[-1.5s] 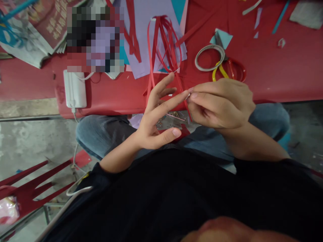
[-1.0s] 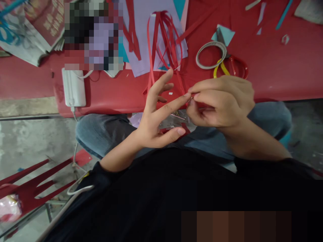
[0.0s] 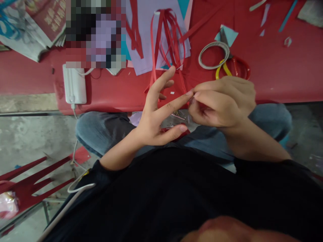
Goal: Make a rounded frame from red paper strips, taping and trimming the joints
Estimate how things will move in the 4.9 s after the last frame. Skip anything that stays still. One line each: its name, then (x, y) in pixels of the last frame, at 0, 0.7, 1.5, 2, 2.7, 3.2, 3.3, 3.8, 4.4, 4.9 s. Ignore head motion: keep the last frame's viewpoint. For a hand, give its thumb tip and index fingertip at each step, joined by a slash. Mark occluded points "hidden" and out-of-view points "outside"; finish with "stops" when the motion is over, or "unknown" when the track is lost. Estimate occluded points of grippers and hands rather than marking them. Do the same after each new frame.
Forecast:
left hand: (185, 137)/(192, 93) (182, 141)/(197, 92) (185, 135)/(194, 94) (183, 134)/(192, 92) (185, 127)/(192, 91) (186, 129)/(194, 91) (186, 134)/(193, 91) (187, 137)/(190, 90) (186, 141)/(191, 89) (189, 134)/(193, 90)
right hand: (195, 97)/(193, 100) (198, 98)/(196, 97) (200, 97)/(195, 98) (197, 93)/(191, 96) (190, 94)/(195, 98) (190, 94)/(196, 98) (191, 93)/(196, 97) (190, 91)/(198, 96) stops

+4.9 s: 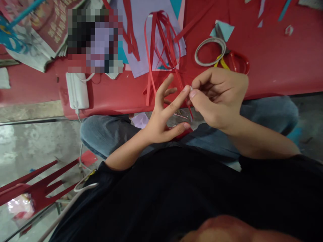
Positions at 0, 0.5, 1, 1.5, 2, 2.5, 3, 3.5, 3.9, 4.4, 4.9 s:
red paper strip frame: (163, 43) (163, 43) (163, 43) (163, 43) (163, 43) (163, 43) (163, 43) (163, 43) (165, 42) (158, 48) (147, 33)
small piece of white tape: (191, 88) (192, 90) (195, 94) hidden hidden hidden hidden hidden hidden hidden hidden
left hand: (186, 132)/(187, 88) (185, 137)/(188, 88) (169, 127)/(176, 81) (148, 96)/(166, 79) (161, 109)/(176, 89) (167, 120)/(174, 91) (181, 124)/(178, 85) (167, 114)/(165, 75) (157, 68)/(147, 41) (158, 60)/(143, 39) (133, 51)/(103, 31)
right hand: (182, 91)/(190, 96) (183, 87)/(193, 93) (191, 92)/(198, 97) (179, 110)/(171, 112) (179, 93)/(173, 90) (181, 90)/(179, 93) (181, 91)/(176, 93) (168, 112)/(158, 97) (177, 87)/(179, 77) (174, 94)/(172, 87) (170, 97)/(169, 93)

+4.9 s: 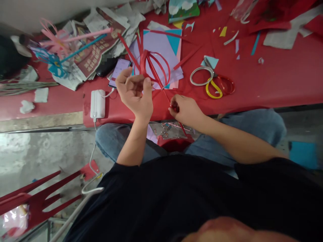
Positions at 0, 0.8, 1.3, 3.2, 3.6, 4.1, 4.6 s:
red paper strip frame: (155, 69) (152, 64) (153, 62) (149, 63) stops
left hand: (147, 79)/(128, 69) (160, 87)/(146, 74) (162, 89)/(142, 76) stops

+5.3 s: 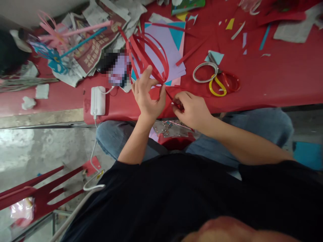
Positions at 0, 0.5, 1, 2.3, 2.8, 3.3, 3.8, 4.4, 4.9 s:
red paper strip frame: (149, 57) (148, 57) (147, 58) (145, 61) (142, 62) (143, 62) (152, 67) (160, 71) (156, 70)
right hand: (176, 106)/(174, 104) (176, 106)/(174, 103) (176, 106)/(173, 104) (176, 106)/(173, 105) (176, 104)/(175, 106) (178, 102)/(177, 104) (185, 91)/(187, 89) (171, 73)/(169, 74) (165, 77)/(162, 80)

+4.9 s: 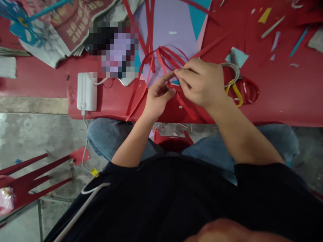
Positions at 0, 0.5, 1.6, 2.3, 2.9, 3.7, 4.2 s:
red paper strip frame: (168, 64) (168, 66) (175, 69) stops
left hand: (176, 89)/(176, 73) (179, 91)/(180, 77) (183, 96)/(180, 71) (183, 95)/(179, 73) (181, 94)/(179, 75) (180, 89)/(177, 76) (181, 90)/(177, 80)
right hand: (179, 76)/(173, 77) (176, 82)/(177, 83) (181, 90)/(185, 94) (182, 93)/(182, 95) (185, 95)/(182, 97) (185, 99)/(180, 99) (185, 99)/(180, 99)

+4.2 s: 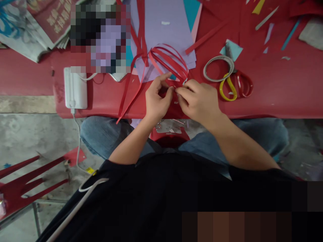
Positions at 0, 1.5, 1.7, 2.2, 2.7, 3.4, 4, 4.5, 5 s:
red paper strip frame: (169, 64) (167, 64) (169, 64) (169, 62) (166, 66) (170, 70) (169, 70) (170, 72) (170, 74)
scissors with yellow and red handles: (234, 80) (234, 80) (235, 78) (322, 61) (194, 124) (200, 114) (196, 112) (222, 90) (235, 79)
left hand: (175, 85)/(171, 74) (159, 73)/(160, 71) (164, 75)/(162, 74) (169, 71)/(166, 70) (171, 68)/(169, 72) (175, 73)/(171, 78) (175, 77)/(171, 82) (170, 76)/(167, 77) (169, 82)/(166, 83)
right hand: (180, 94)/(175, 94) (228, 81)/(242, 71) (223, 85)/(241, 71) (268, 66)/(286, 57) (186, 116)/(180, 118) (185, 106)/(183, 113) (183, 107)/(179, 110) unknown

